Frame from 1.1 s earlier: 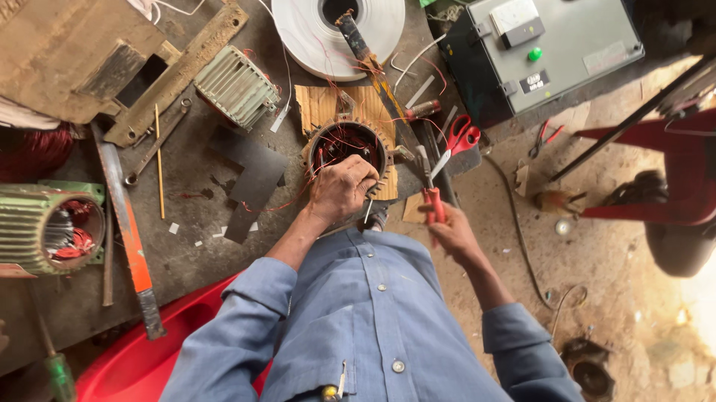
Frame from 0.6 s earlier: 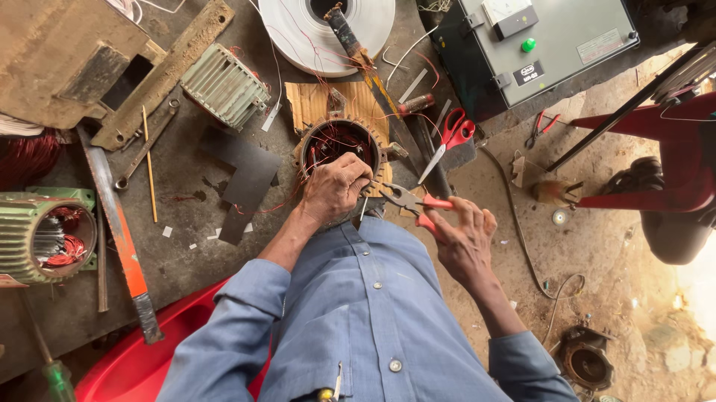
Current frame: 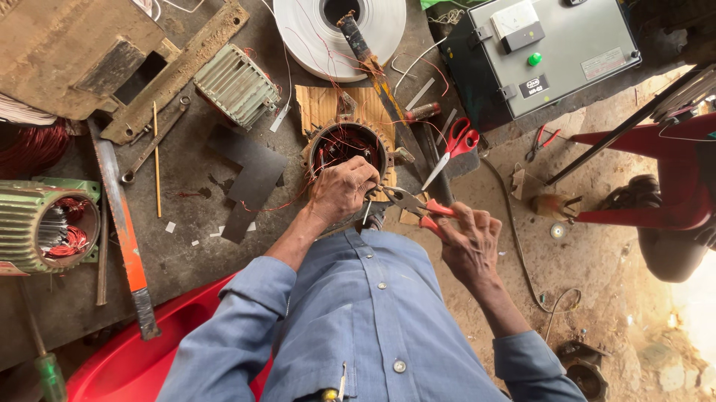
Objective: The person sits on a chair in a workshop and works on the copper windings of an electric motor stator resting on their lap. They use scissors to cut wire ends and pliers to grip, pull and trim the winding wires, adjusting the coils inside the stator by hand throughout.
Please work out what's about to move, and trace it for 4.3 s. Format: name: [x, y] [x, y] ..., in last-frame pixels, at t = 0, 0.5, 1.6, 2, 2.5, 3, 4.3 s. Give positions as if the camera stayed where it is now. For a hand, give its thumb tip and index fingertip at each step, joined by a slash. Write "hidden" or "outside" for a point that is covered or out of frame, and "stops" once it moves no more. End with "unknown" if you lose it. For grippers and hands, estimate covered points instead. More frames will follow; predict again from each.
red-handled pliers: [417, 208] [415, 225] [420, 209] [419, 229] [455, 211] [432, 175] [437, 124]
left hand: [372, 184]/[374, 180] [368, 181]/[372, 181] [376, 181]/[375, 179] [374, 182]/[375, 179] [379, 190]/[368, 182] [342, 162]/[336, 165] [343, 233]/[340, 224]
right hand: [441, 229]/[437, 219] [431, 240]/[427, 256] [436, 234]/[441, 226] [434, 240]/[415, 237] [454, 234]/[450, 233] [429, 197]/[431, 201] [358, 209]/[363, 189]

